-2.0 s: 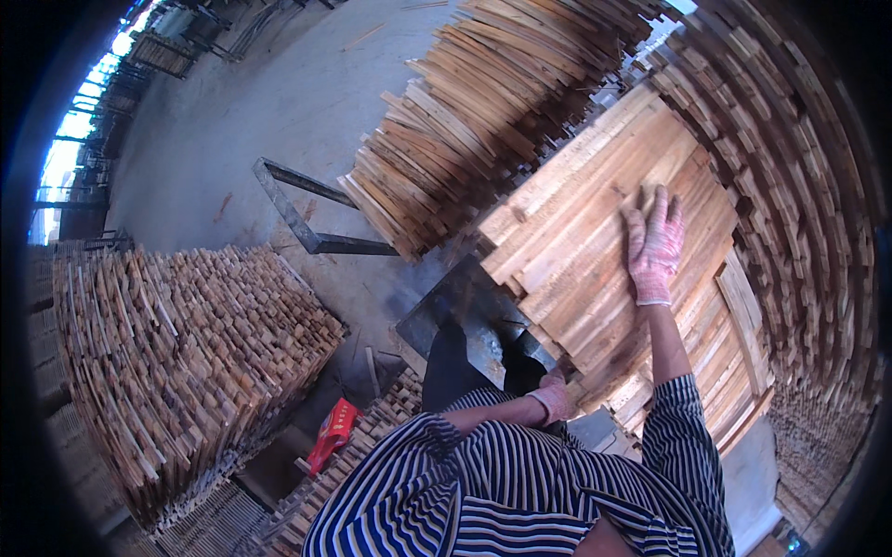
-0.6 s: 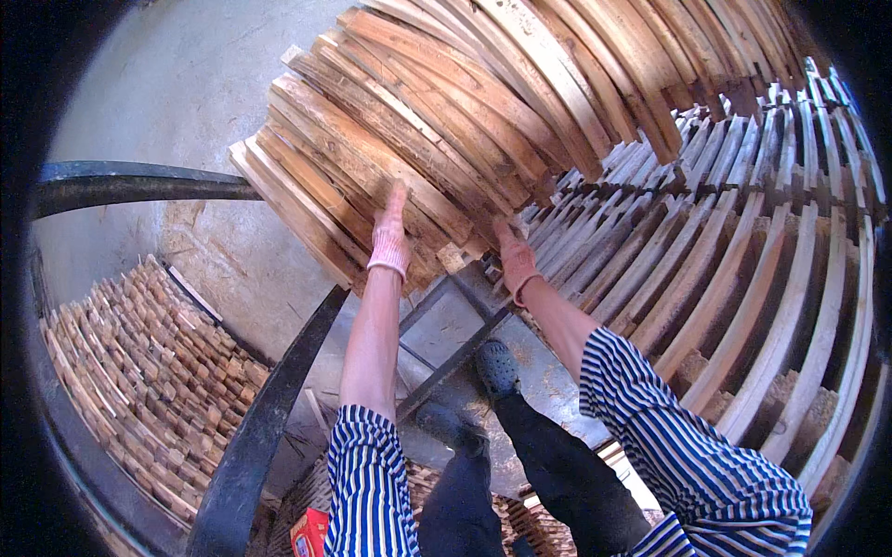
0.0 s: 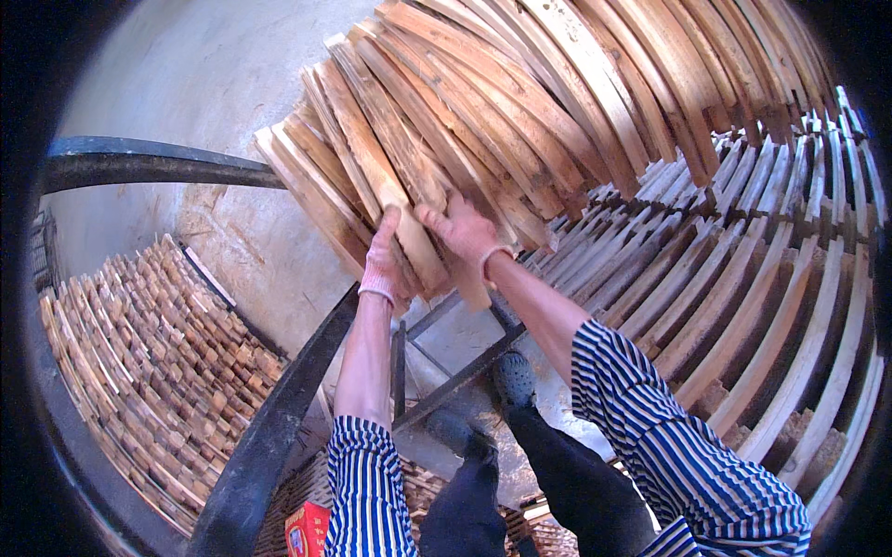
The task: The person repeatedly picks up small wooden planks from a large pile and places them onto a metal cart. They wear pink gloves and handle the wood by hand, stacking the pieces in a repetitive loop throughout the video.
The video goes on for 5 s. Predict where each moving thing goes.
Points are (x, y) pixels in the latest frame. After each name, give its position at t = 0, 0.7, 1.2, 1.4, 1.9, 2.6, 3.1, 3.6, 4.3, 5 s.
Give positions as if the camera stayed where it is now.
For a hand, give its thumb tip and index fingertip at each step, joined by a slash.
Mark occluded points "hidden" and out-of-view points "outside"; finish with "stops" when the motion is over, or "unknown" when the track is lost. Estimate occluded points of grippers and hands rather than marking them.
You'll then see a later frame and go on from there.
bundle of wooden planks: (393, 174) (409, 352) outside hidden hidden hidden hidden hidden hidden hidden
brown wooden plank: hidden hidden hidden hidden hidden hidden (793, 517) (795, 517) (822, 486) hidden
left hand: (391, 208)/(419, 215) (423, 407)/(444, 378) outside/(472, 535) outside unknown
right hand: (412, 213)/(452, 200) (429, 380)/(430, 328) unknown

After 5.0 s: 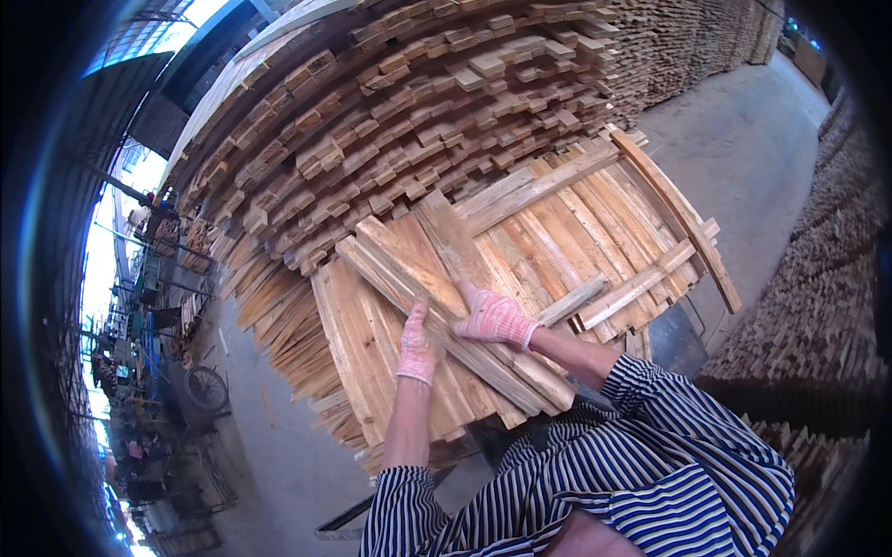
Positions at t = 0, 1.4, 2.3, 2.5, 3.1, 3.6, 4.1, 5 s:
bundle of wooden planks: (446, 317) (490, 273) (506, 274) (506, 274) hidden hidden hidden hidden
orange-brown wooden plank: (683, 213) (683, 213) (553, 261) (553, 270) (546, 271) hidden hidden hidden
orange wooden plank: hidden hidden hidden hidden hidden hidden (266, 501) (442, 437)
left hand: (418, 297)/(426, 289) (503, 287)/(475, 264) (499, 287)/(471, 261) (499, 289)/(470, 266) (512, 284)/(487, 263) (384, 476)/(358, 478) (384, 519)/(384, 538) (372, 532)/(369, 547)
right hand: (454, 326)/(457, 284) (504, 252)/(512, 226) (523, 235)/(519, 220) (514, 232)/(510, 214) (451, 241)/(451, 204) outside outside (456, 423)/(451, 411)

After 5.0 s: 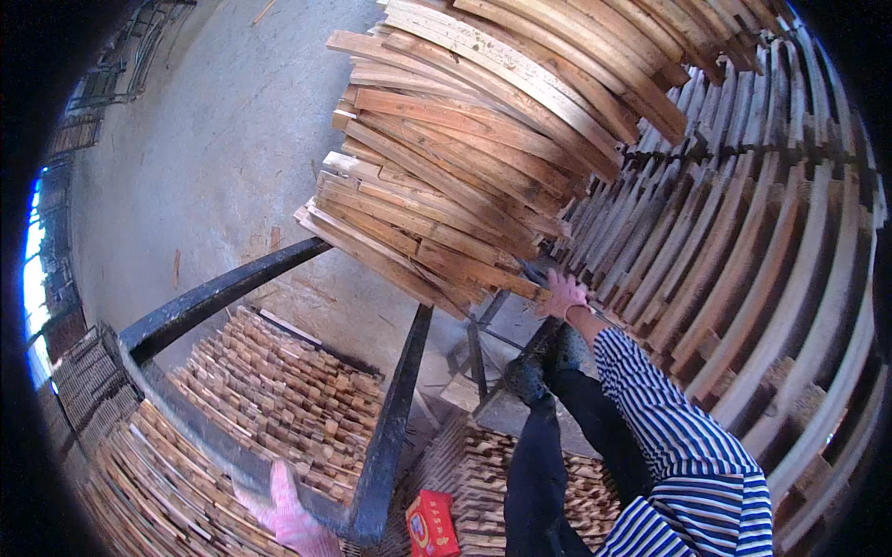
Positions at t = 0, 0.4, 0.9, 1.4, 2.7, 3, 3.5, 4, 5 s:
orange wooden plank: (488, 274) (488, 295) (561, 14) outside outside hidden hidden hidden hidden
left hand: (280, 464)/(241, 462) (289, 438)/(258, 450) (277, 431)/(226, 455) outside unknown
right hand: (546, 300)/(554, 272) (519, 341)/(530, 324) (634, 73)/(629, 59) outside (771, 28)/(770, 44) (763, 22)/(770, 56) outside/(715, 4) outside/(659, 7) unknown

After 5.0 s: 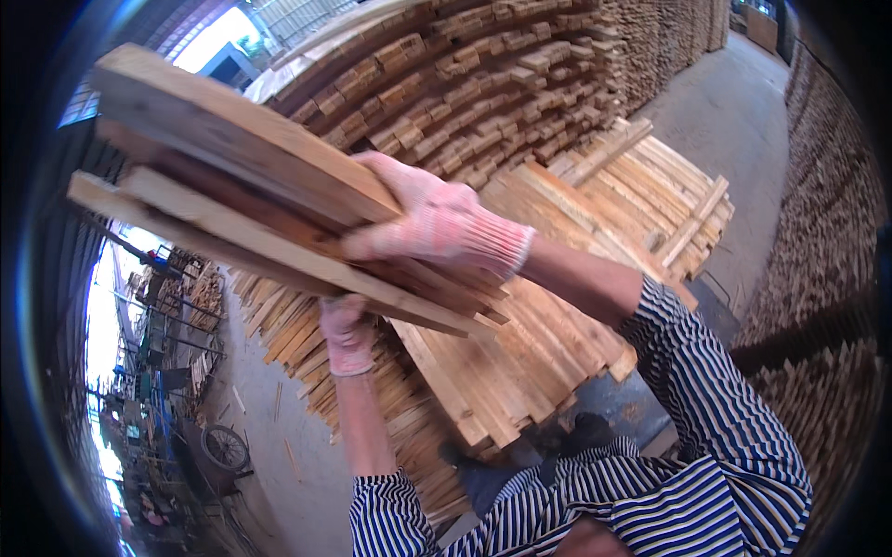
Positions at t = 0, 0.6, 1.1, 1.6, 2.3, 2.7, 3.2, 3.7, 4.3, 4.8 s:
bundle of wooden planks: (293, 216) (398, 223) (502, 321) (524, 310) hidden hidden hidden (544, 296) (588, 251) (576, 273)
pair of thin wooden strips: hidden hidden (621, 238) (682, 174) (668, 175) (689, 188) (687, 182) (703, 167) stops
left hand: (340, 298)/(330, 268) (415, 299)/(417, 268) (482, 328)/(494, 318) (504, 326)/(518, 315) unknown
right hand: (350, 253)/(355, 178) (469, 283)/(482, 229) (616, 272)/(622, 229) (681, 192)/(678, 161) (645, 188)/(642, 164) (663, 183)/(665, 172) (665, 187)/(661, 165) (659, 199)/(656, 170) (614, 236)/(599, 205) (632, 217)/(619, 188)

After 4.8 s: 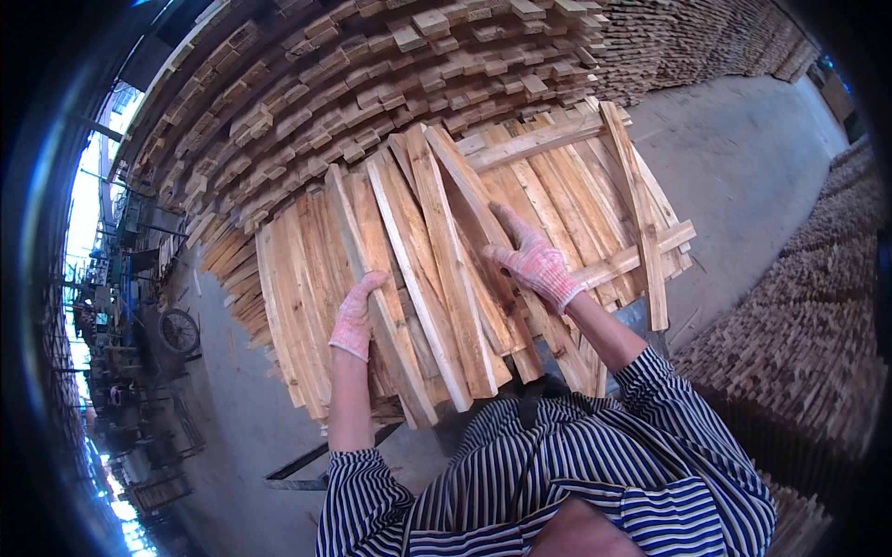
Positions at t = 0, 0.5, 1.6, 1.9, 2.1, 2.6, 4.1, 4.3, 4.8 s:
bundle of wooden planks: (411, 285) (384, 271) hidden hidden hidden hidden hidden hidden hidden
long pale wooden plank: hidden (380, 285) (421, 275) (459, 242) (546, 202) (541, 223) (594, 210) stops
knotty wooden plank: hidden hidden hidden hidden hidden (460, 257) (530, 225) (524, 233) (522, 231)
left hand: (378, 275)/(382, 274) (380, 271)/(407, 252) (438, 268)/(431, 256) (433, 246)/(435, 228) (487, 215)/(429, 188) (446, 225)/(398, 201) (433, 242)/(370, 233) (438, 243)/(372, 230) (431, 237)/(408, 229)
right hand: (488, 248)/(498, 201) (478, 234)/(492, 190) (489, 227)/(490, 207) (464, 232)/(471, 188) (532, 208)/(541, 173) (538, 216)/(544, 194) (532, 227)/(541, 209) (514, 235)/(526, 223) (437, 286)/(455, 253)

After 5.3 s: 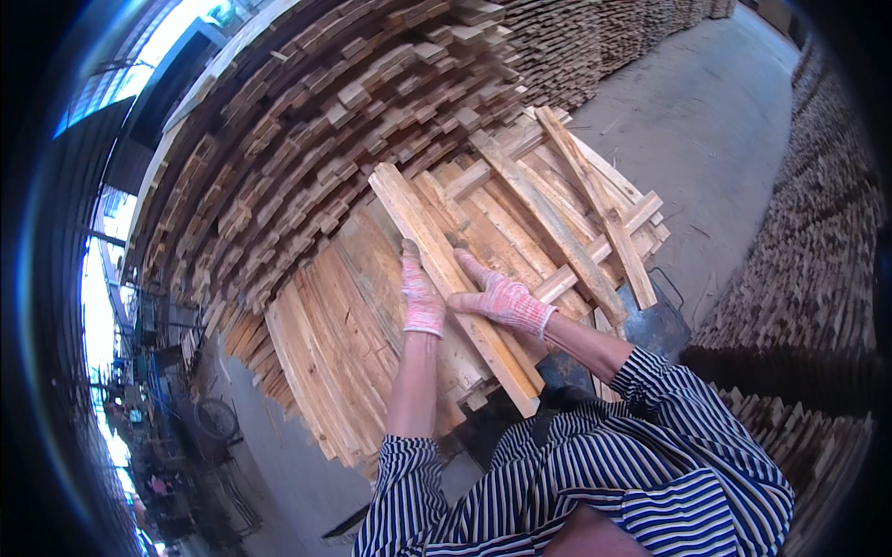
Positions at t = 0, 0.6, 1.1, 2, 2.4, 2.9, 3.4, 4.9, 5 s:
pair of thin wooden strips: (599, 202) (599, 202) (599, 202) (503, 281) (398, 328) (291, 319) (316, 288) (276, 322) (276, 322)
light tan wooden plank: (453, 285) (480, 250) (484, 245) hidden hidden hidden hidden hidden hidden
left hand: (405, 243)/(433, 234) (456, 269)/(426, 247) (456, 267)/(424, 246) (457, 244)/(467, 235) (346, 331)/(382, 290) (351, 438)/(378, 407) (372, 544)/(379, 555) (276, 368)/(295, 364) (273, 364)/(292, 361)
right hand: (451, 304)/(465, 252) (477, 236)/(474, 221) (531, 224)/(530, 201) (511, 298)/(499, 242) (433, 340)/(393, 304) (322, 304)/(290, 303) (338, 266)/(310, 275) (311, 337)/(318, 319) (322, 329)/(317, 312)

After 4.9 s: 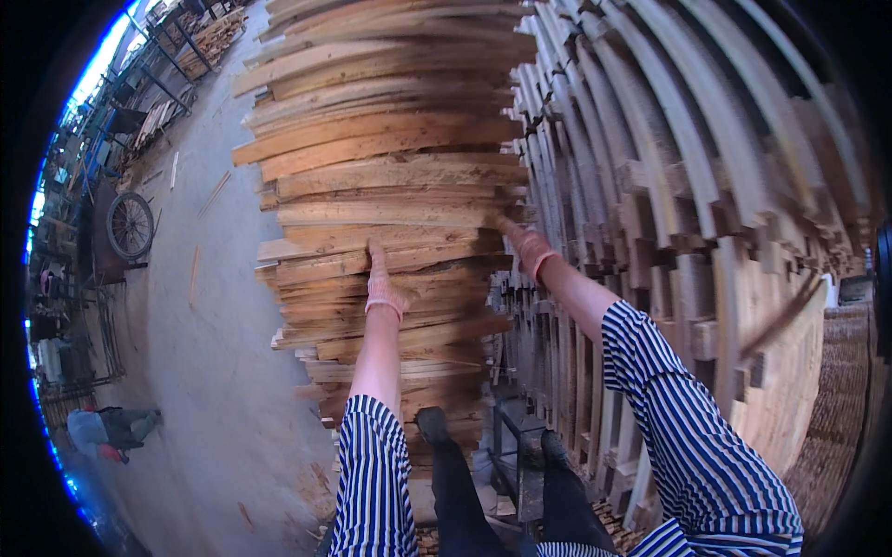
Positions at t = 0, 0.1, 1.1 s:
bundle of wooden planks: (390, 234) (388, 229) (377, 315)
left hand: (370, 241)/(399, 251) (371, 229)/(397, 241) (375, 333)/(391, 322)
right hand: (491, 239)/(509, 216) (498, 235)/(502, 201) (425, 357)/(448, 326)

